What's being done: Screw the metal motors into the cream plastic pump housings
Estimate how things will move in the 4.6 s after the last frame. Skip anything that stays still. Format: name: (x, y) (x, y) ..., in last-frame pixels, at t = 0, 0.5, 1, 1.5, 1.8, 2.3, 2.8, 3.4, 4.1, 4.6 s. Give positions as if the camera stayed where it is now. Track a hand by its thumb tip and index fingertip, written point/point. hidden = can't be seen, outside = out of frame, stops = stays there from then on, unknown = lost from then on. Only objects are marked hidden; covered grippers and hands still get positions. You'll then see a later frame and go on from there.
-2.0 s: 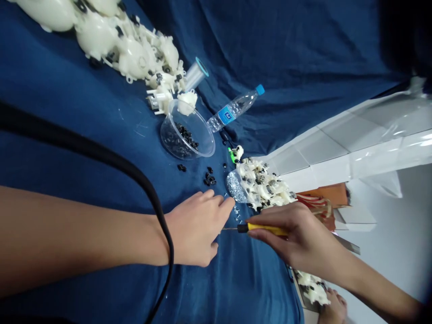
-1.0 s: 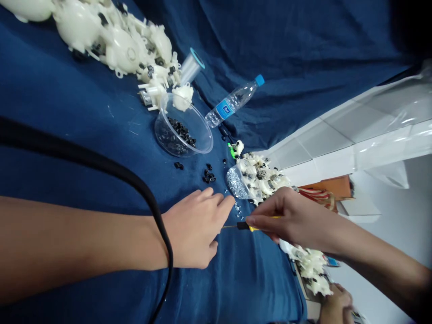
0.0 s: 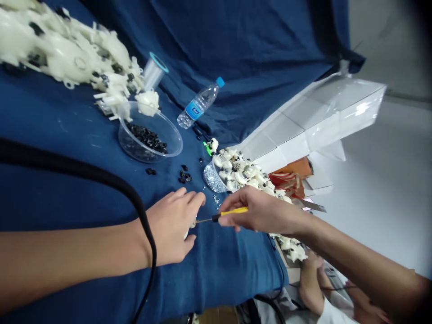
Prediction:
yellow-handled screwdriver: (225, 215) (224, 218) (226, 214) (225, 213) (220, 214) (224, 218) (221, 213) (226, 215) (233, 223) (227, 219)
left hand: (191, 231)/(202, 212) (193, 231)/(203, 211) (191, 231)/(203, 211) (193, 229)/(204, 212) (193, 229)/(205, 217) (192, 230)/(204, 210) (192, 228)/(206, 210) (194, 232)/(207, 207) (193, 238)/(209, 195) (177, 239)/(200, 189)
right hand: (216, 224)/(222, 222) (226, 222)/(217, 227) (226, 228)/(218, 208) (230, 218)/(225, 221) (217, 210)/(225, 214) (232, 219)/(222, 227) (219, 209)/(226, 220) (229, 221)/(221, 222) (218, 215)/(234, 232) (230, 222)/(222, 211)

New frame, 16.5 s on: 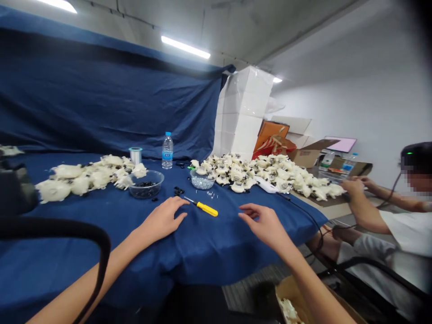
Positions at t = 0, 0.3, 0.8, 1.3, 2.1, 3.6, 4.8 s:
left hand: (188, 213)/(190, 204) (191, 204)/(200, 199) unknown
right hand: (238, 212)/(239, 211) (221, 197)/(221, 195) unknown

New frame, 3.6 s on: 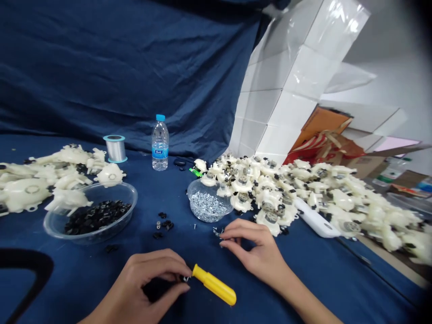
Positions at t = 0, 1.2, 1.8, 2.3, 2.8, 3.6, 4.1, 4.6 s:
cream pump housing with motor: hidden (355, 229) (290, 229) (181, 241) (171, 272) (160, 294) (161, 280) (150, 284)
small black rubber mount: (185, 278) hidden hidden (154, 238) (158, 246) (155, 264) (149, 271) (142, 277)
right hand: (222, 239)/(218, 241) (347, 215)/(353, 214) (304, 226)/(287, 204) (188, 246)/(191, 215) (174, 302)/(172, 259) (164, 313)/(162, 286) (165, 298)/(168, 277) (196, 290)/(158, 282)

